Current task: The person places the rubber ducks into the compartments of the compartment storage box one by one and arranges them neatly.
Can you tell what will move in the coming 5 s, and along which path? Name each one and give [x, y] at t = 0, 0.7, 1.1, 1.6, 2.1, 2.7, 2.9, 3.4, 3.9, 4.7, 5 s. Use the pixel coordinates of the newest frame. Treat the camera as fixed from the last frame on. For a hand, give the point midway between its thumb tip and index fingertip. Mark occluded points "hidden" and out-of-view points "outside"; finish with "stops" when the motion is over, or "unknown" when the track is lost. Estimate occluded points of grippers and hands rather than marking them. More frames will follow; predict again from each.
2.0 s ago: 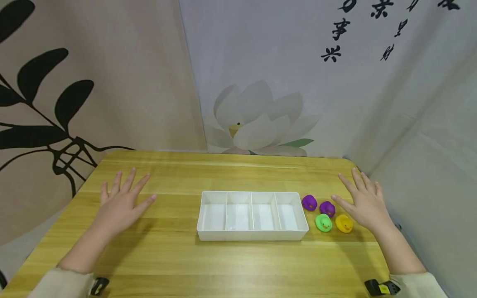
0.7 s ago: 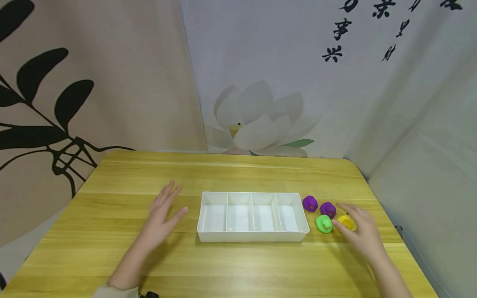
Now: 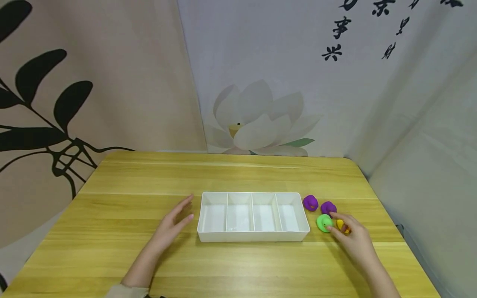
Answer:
green rubber duck: [324, 223] [324, 223] [324, 223] [325, 222] [324, 217] [315, 213] [308, 211] [285, 208] [264, 208] [240, 209] [232, 210]
left hand: [188, 205] [196, 212] stops
right hand: [324, 220] [322, 223] [321, 222] [322, 220] [320, 216] [313, 213] [306, 211] [282, 209] [261, 210] [235, 209] [227, 210]

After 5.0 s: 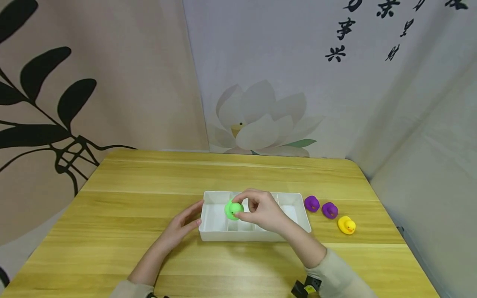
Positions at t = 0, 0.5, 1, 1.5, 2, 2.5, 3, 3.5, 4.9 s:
green rubber duck: [234, 209] [222, 212] [217, 213] [217, 214] stops
right hand: [229, 209] [217, 211] [212, 212] [211, 213] [210, 214] [210, 215] [210, 216] [212, 207] [274, 204]

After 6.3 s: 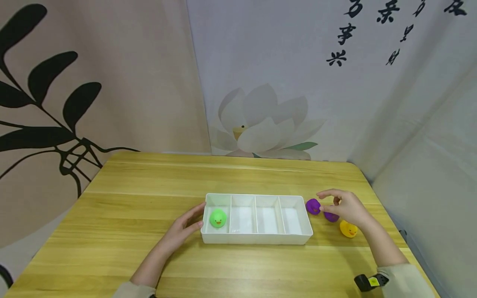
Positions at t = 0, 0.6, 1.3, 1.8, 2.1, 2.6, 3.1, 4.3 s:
purple rubber duck: [313, 207] [313, 207] [314, 207] [313, 207] [315, 206] [318, 203] [318, 199] [296, 200]
right hand: [314, 202] [313, 203] [311, 206] [310, 205] [312, 204] [315, 203] [316, 200] [295, 202]

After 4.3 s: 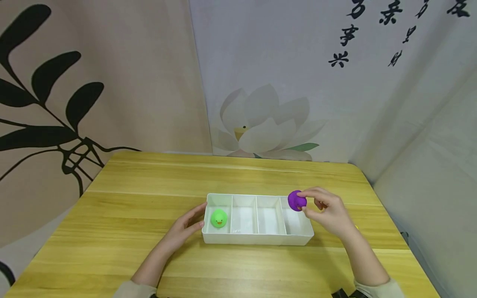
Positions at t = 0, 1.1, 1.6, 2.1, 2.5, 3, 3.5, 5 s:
purple rubber duck: [297, 201] [262, 207] [251, 210] [247, 212] [245, 214] [244, 217] stops
right hand: [297, 203] [260, 210] [249, 212] [243, 213] [241, 214] [240, 217] [239, 218] [253, 209]

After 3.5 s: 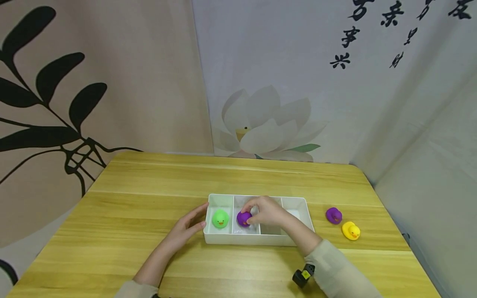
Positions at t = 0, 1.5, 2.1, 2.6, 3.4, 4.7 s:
right hand: [240, 218] [255, 209] [282, 209] [305, 210] [330, 212] [333, 213]

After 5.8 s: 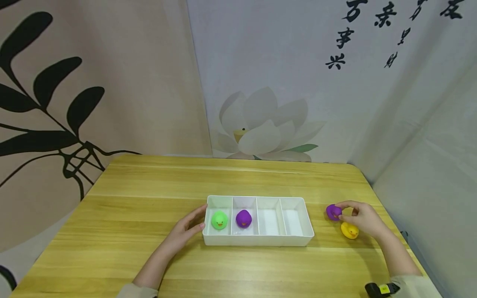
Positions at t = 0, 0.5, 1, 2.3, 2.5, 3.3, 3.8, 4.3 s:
purple rubber duck: [334, 212] [332, 209] [328, 207] [298, 210] [293, 211] [274, 213] [270, 214] [269, 216]
right hand: [332, 211] [332, 209] [328, 207] [298, 212] [292, 213] [274, 214] [269, 214] [267, 216]

